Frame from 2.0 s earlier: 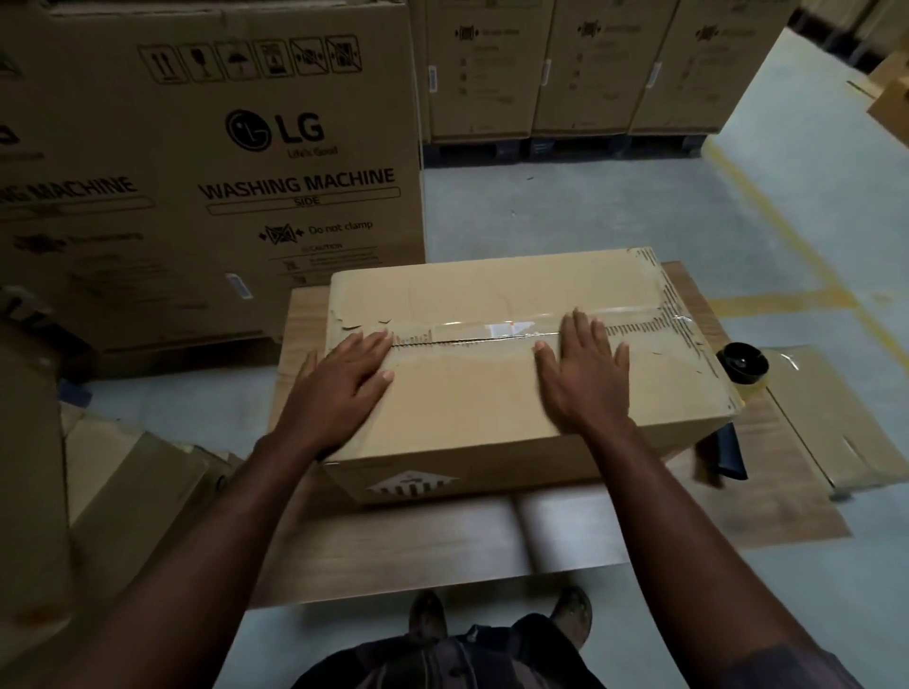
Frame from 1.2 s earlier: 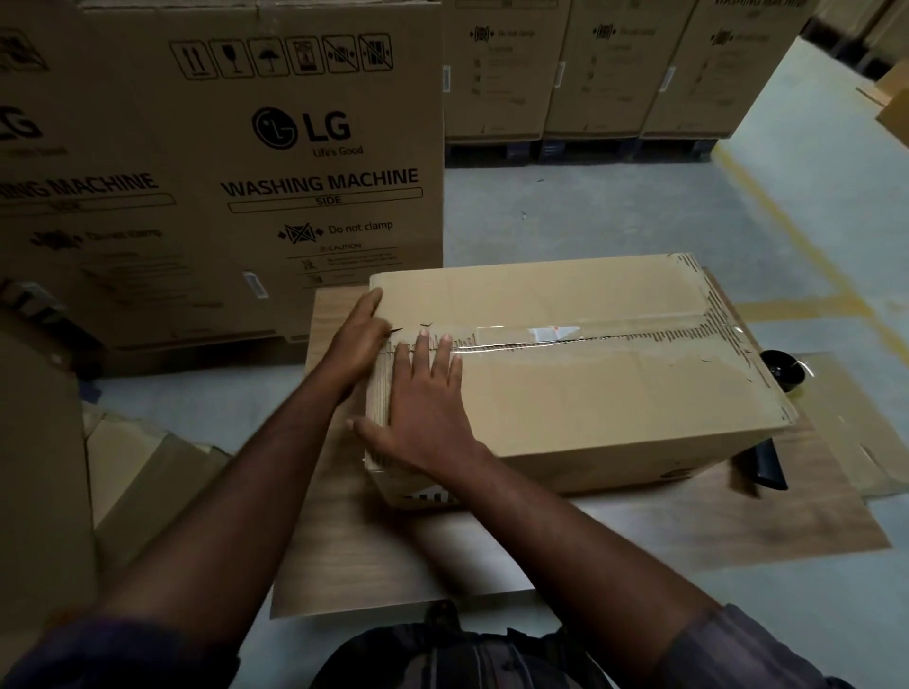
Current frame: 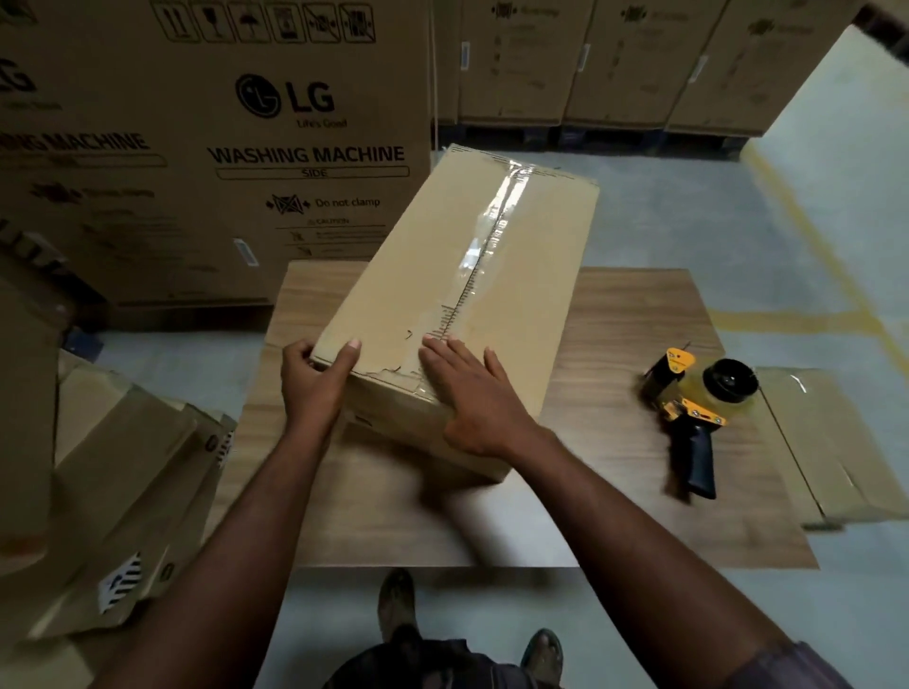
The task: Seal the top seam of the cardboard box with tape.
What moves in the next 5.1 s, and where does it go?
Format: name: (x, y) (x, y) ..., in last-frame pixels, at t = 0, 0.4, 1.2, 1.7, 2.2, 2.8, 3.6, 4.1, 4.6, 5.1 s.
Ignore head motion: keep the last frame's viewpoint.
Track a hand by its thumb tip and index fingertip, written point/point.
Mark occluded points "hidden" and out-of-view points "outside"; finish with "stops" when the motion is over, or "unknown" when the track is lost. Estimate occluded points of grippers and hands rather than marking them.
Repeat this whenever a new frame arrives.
large brown cardboard box: (466, 291) (537, 322) (556, 343) (564, 347) (566, 354) stops
orange and black tape dispenser: (699, 401) (699, 401) (699, 401) (699, 401) (699, 401) (720, 400) (811, 297) (726, 334) (565, 415) (527, 423)
left hand: (356, 341)/(321, 339) (471, 409)/(427, 410) (571, 493)/(549, 447) (574, 488)/(554, 452) (787, 525)/(801, 519) (708, 422)/(710, 437) (775, 357)/(799, 365) (639, 378)/(664, 386) (465, 465)/(495, 502) (436, 481)/(464, 488)
right hand: (441, 414)/(423, 341) (622, 457)/(569, 385) (605, 484)/(619, 427) (631, 495)/(636, 451) (750, 487)/(749, 472) (707, 431)/(700, 439) (803, 333)/(782, 359) (740, 417)/(741, 402) (596, 511)/(628, 487) (564, 514)/(594, 481)

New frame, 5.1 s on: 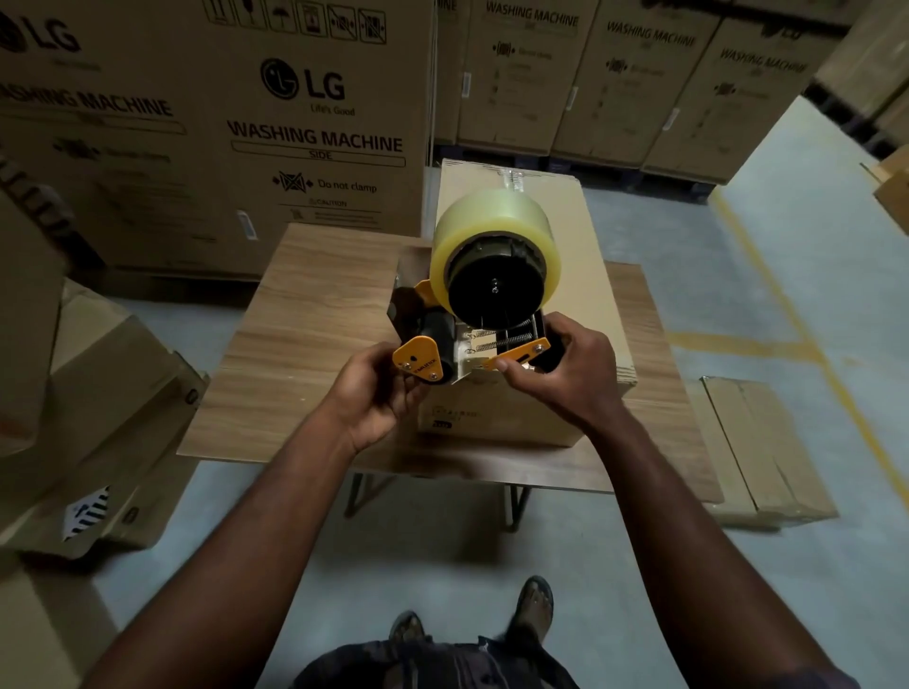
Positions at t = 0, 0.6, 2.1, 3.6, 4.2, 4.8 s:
orange and black tape dispenser: (479, 298) (465, 310) (496, 318) (550, 331) (569, 338) (672, 350)
left hand: (404, 346)/(425, 352) (406, 366)/(418, 369) (415, 368)/(422, 373) (431, 343)/(424, 337) (507, 410)/(499, 357) (562, 405)/(554, 352)
right hand: (499, 355)/(525, 343) (495, 363)/(527, 351) (528, 362)/(551, 341) (576, 378)/(589, 359) (597, 382)/(607, 357) (680, 399)/(696, 386)

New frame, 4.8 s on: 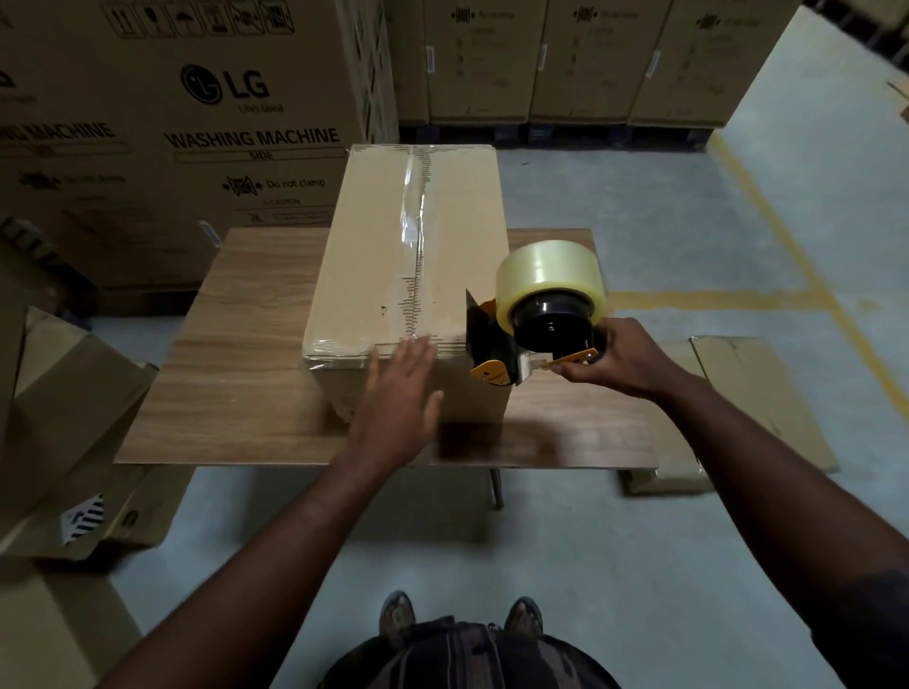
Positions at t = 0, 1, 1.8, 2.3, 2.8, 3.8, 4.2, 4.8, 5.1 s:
orange and black tape dispenser: (540, 320) (580, 331) (567, 347) (579, 368) (571, 351) (580, 356) stops
left hand: (438, 386)/(428, 333) (496, 385)/(504, 345) (509, 372)/(502, 345) (527, 377)/(505, 350) (523, 371)/(502, 349) (477, 350)/(475, 345) (466, 362)/(473, 344) (424, 369)/(441, 345) (422, 358)/(417, 339)
right hand: (555, 369)/(565, 355) (602, 382)/(611, 363) (591, 392)/(604, 377) (579, 403)/(602, 427) (557, 354)/(560, 381) (500, 349)/(491, 323) (507, 362)/(494, 327) (503, 365)/(481, 351) (447, 364)/(449, 353)

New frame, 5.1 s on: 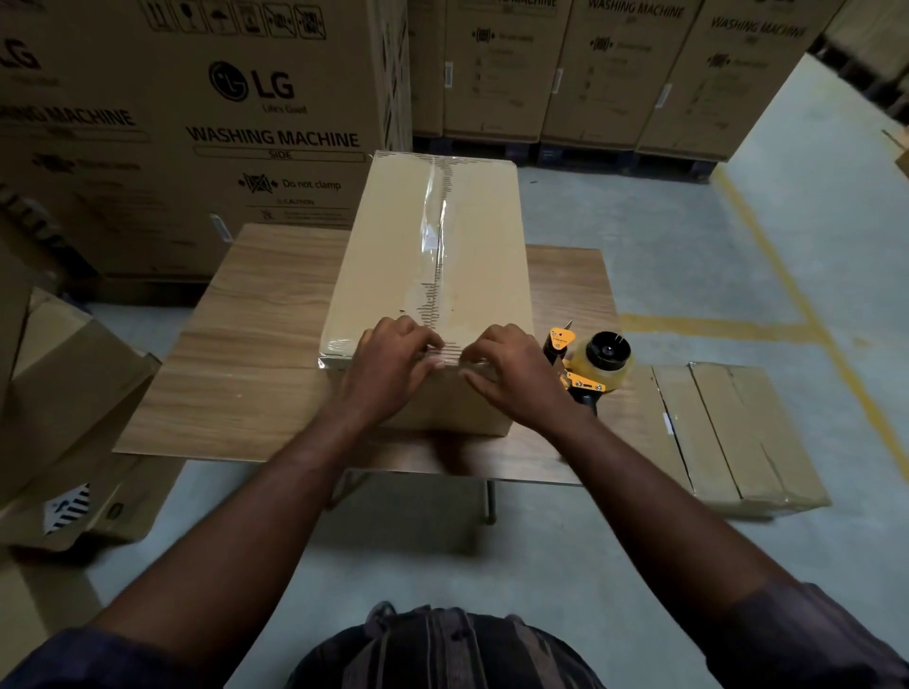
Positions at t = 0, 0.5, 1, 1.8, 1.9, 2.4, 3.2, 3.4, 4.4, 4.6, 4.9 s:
large brown cardboard box: (433, 281) (433, 281) (433, 281) (433, 281) (433, 281) (433, 281) (433, 281) (432, 282) (364, 301) (359, 294) (358, 284)
left hand: (441, 365)/(437, 346) (406, 366)/(400, 343) (388, 368)/(382, 344) (329, 372)/(311, 349) (338, 382)/(317, 354) (336, 397)/(319, 353) (357, 372)/(366, 315) (369, 375)/(365, 319) (370, 400)/(388, 380) (381, 377)/(393, 366) (354, 320)/(349, 301)
right hand: (466, 372)/(468, 362) (453, 372)/(461, 358) (419, 362)/(426, 350) (329, 342)/(346, 339) (309, 345)/(328, 343) (341, 372)/(336, 344) (452, 380)/(461, 352) (435, 387)/(463, 355) (381, 400)/(400, 357) (393, 402)/(410, 348) (454, 366)/(453, 308)

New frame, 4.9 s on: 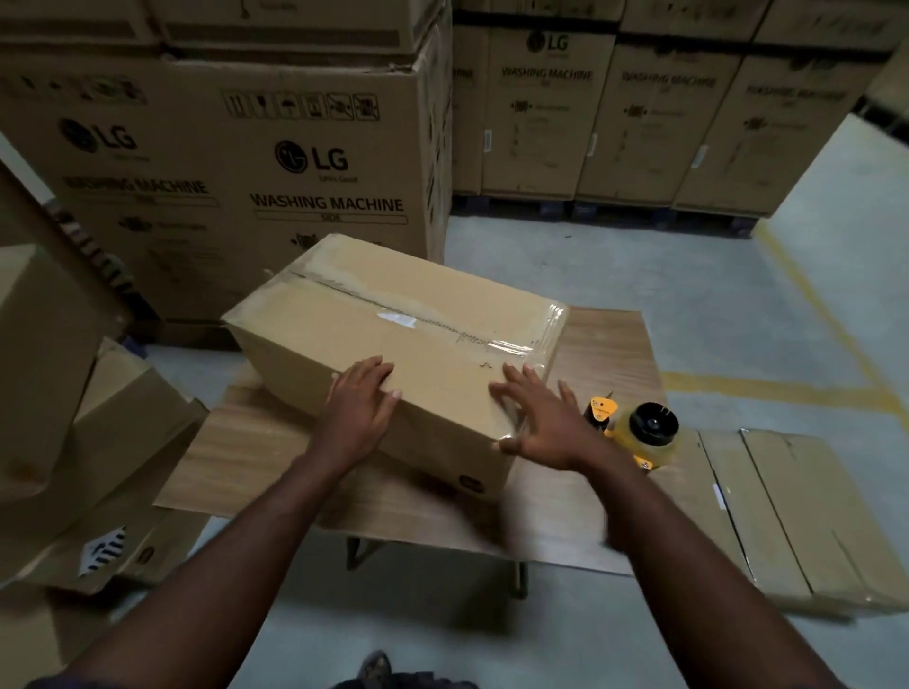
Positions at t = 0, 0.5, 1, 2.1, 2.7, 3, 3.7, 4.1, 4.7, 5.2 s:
large brown cardboard box: (401, 352) (411, 329) (411, 329) (426, 332) (459, 334) (468, 338) stops
orange and black tape dispenser: (635, 438) (635, 438) (635, 438) (635, 438) (635, 438) (635, 438) (635, 438) (628, 448) (627, 443) (685, 324)
left hand: (396, 390)/(390, 370) (276, 323)/(257, 308) (286, 399)/(284, 369) (323, 374)/(323, 341) (390, 435)/(397, 397) (404, 443)/(408, 405) (531, 483)/(549, 472) (619, 493)/(628, 490) (616, 495)/(628, 498) (597, 342)/(621, 360)
right hand: (494, 443)/(493, 380) (455, 392)/(508, 365) (468, 334)/(491, 333) (350, 405)/(397, 387) (477, 422)/(486, 376) (501, 413)/(501, 381) (584, 435)/(581, 429) (634, 482)/(643, 486) (617, 440)/(613, 476) (661, 359)/(672, 371)

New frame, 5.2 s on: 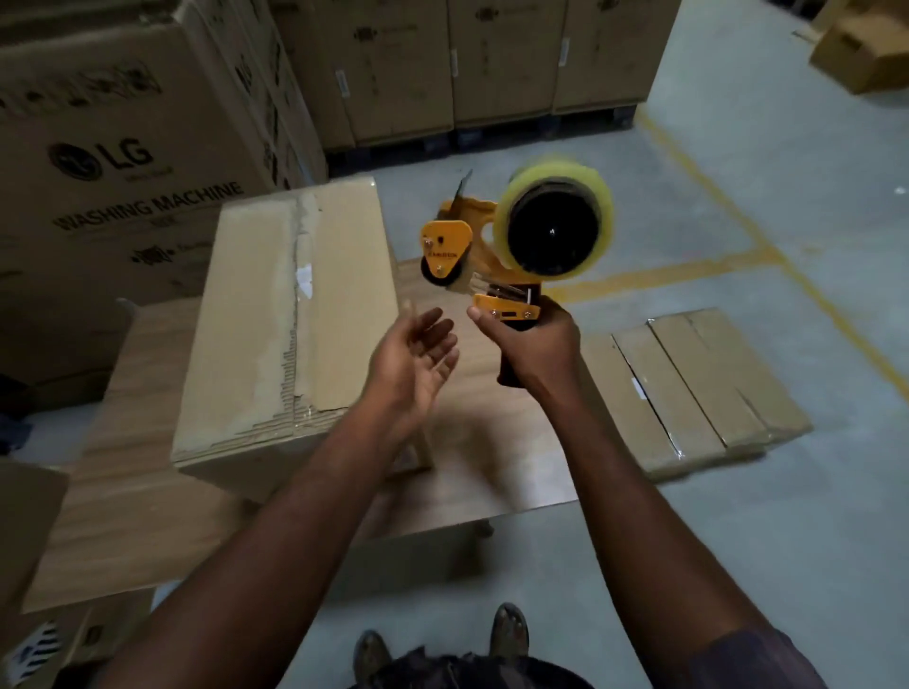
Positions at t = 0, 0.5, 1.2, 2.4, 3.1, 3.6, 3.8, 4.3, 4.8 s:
orange and black tape dispenser: (514, 256) (375, 286) (254, 352) (275, 384) (262, 387) (261, 395) (266, 410) (347, 384) (337, 385)
left hand: (414, 306)/(444, 318) (270, 352)/(276, 358) (178, 450)/(180, 447) (177, 441)/(182, 455) (177, 452)/(190, 454) (162, 439)/(159, 431) (190, 455)/(184, 433) (178, 450)/(177, 437) (261, 485)/(261, 430)
right hand: (477, 308)/(499, 313) (353, 375)/(387, 329) (233, 441)/(258, 400) (268, 445)/(302, 399) (263, 448)/(289, 402) (265, 465)/(278, 405) (277, 468)/(298, 427) (358, 443)/(363, 415) (357, 443)/(367, 409)

